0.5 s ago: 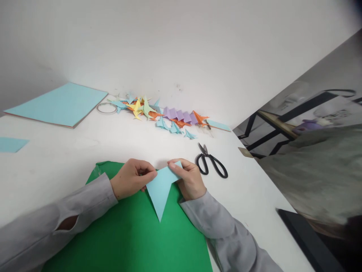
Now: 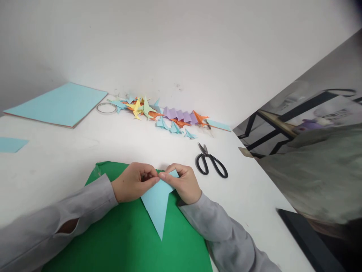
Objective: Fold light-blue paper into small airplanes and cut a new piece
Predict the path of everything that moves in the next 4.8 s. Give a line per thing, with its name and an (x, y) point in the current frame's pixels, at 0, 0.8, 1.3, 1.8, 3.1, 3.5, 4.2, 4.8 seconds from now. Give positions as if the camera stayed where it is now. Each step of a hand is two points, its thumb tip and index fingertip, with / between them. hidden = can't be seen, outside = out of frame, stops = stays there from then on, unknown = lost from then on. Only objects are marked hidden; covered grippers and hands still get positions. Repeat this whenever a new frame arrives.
folded light-blue paper: (160, 197) (152, 200) (151, 201) (152, 199) (154, 174) (149, 172) (147, 171) (153, 166)
left hand: (159, 178)/(155, 185) (161, 177)/(157, 184) (160, 178)/(158, 184) (157, 177)/(156, 184) (156, 164)/(154, 165) (151, 155)/(151, 163) (147, 150)/(150, 162) (146, 149)/(145, 162)
right hand: (158, 174)/(164, 178) (157, 176)/(156, 171) (157, 175)/(160, 177) (158, 174)/(161, 175) (168, 163)/(169, 160) (167, 165)/(168, 161) (166, 166)/(169, 167) (174, 158)/(177, 168)

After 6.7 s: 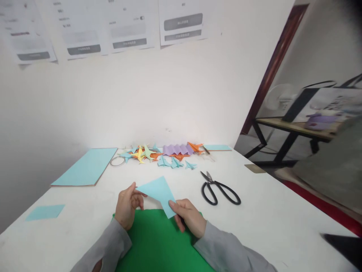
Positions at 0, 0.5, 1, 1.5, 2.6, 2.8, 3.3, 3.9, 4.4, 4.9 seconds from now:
folded light-blue paper: (158, 190) (152, 190) (143, 188) (140, 190) (141, 188) (142, 188) (140, 186) (142, 191) stops
black-handled scissors: (216, 187) (216, 187) (215, 186) (198, 186) (180, 221) (180, 222) (178, 221) (177, 222) (180, 224) (181, 223)
left hand: (136, 182)/(144, 194) (163, 193)/(164, 193) (154, 194)/(154, 185) (155, 198)/(151, 189) (148, 194)/(148, 192) (148, 194)/(149, 192) (150, 194)/(148, 195) (158, 198)/(155, 196) (159, 197)/(159, 204) (162, 200)/(160, 209)
right hand: (168, 199)/(178, 223) (173, 195)/(176, 212) (210, 193)/(209, 180) (198, 195)/(198, 178) (181, 197)/(157, 207) (181, 199)/(157, 209) (180, 200)/(157, 208) (179, 203)/(159, 211) (180, 199)/(162, 223) (183, 198)/(162, 223)

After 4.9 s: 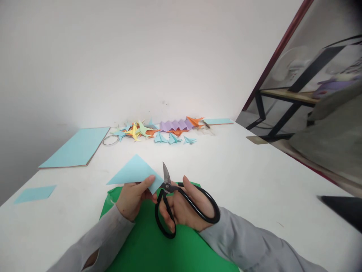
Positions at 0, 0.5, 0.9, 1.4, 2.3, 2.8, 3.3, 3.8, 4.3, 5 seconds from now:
folded light-blue paper: (136, 170) (132, 170) (131, 171) (129, 173) (128, 173) stops
left hand: (157, 176)/(155, 186) (154, 174)/(157, 181) (153, 176)/(159, 178) (156, 177)/(160, 178) (151, 178)/(159, 179) (150, 177)/(157, 179) (150, 179)/(155, 182) (150, 180)/(157, 180) (151, 176)/(159, 179) (149, 176)/(158, 180)
right hand: (181, 173)/(157, 199) (182, 171)/(154, 190) (180, 171)/(153, 185) (180, 171)/(152, 184) (183, 171)/(151, 183) (183, 171)/(151, 180) (184, 170)/(152, 180) (183, 170)/(151, 180) (184, 171)/(152, 179) (184, 169)/(150, 185)

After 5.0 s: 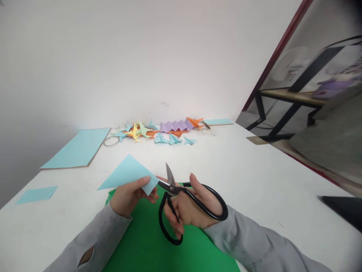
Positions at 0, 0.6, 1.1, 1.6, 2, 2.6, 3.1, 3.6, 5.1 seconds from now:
folded light-blue paper: (130, 171) (134, 173) (133, 172) (136, 172) (137, 173) (139, 176) (141, 174) (139, 173) (142, 175)
left hand: (151, 177)/(160, 180) (155, 180)/(163, 182) (154, 178)/(162, 180) (154, 179)/(164, 181) (155, 179)/(165, 180) (157, 182)/(167, 182) (155, 179)/(164, 180) stops
right hand: (186, 169)/(152, 185) (184, 170)/(155, 194) (184, 170)/(153, 188) (184, 170)/(154, 192) (186, 168)/(153, 188) (184, 170)/(154, 195) (185, 169)/(152, 188) (185, 168)/(152, 184) (185, 171)/(153, 183)

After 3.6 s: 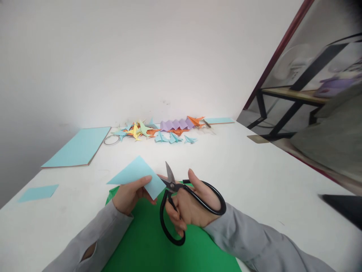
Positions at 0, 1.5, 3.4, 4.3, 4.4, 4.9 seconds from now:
folded light-blue paper: (139, 172) (142, 174) (144, 175) (145, 176) (145, 176) (145, 173)
left hand: (153, 176)/(164, 177) (155, 176)/(163, 177) (152, 178)/(152, 180) (156, 178)/(162, 178) (154, 176)/(161, 177) (153, 174)/(160, 173)

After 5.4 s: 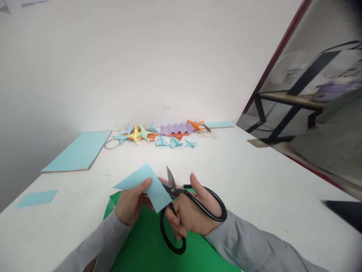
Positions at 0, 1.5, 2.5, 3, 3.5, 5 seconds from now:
folded light-blue paper: (145, 177) (151, 184) (149, 182) (152, 185) stops
left hand: (153, 178)/(160, 179) (157, 183)/(162, 181) (152, 178)/(156, 177) (155, 180)/(159, 177) (156, 182)/(160, 178) (155, 180)/(154, 173)

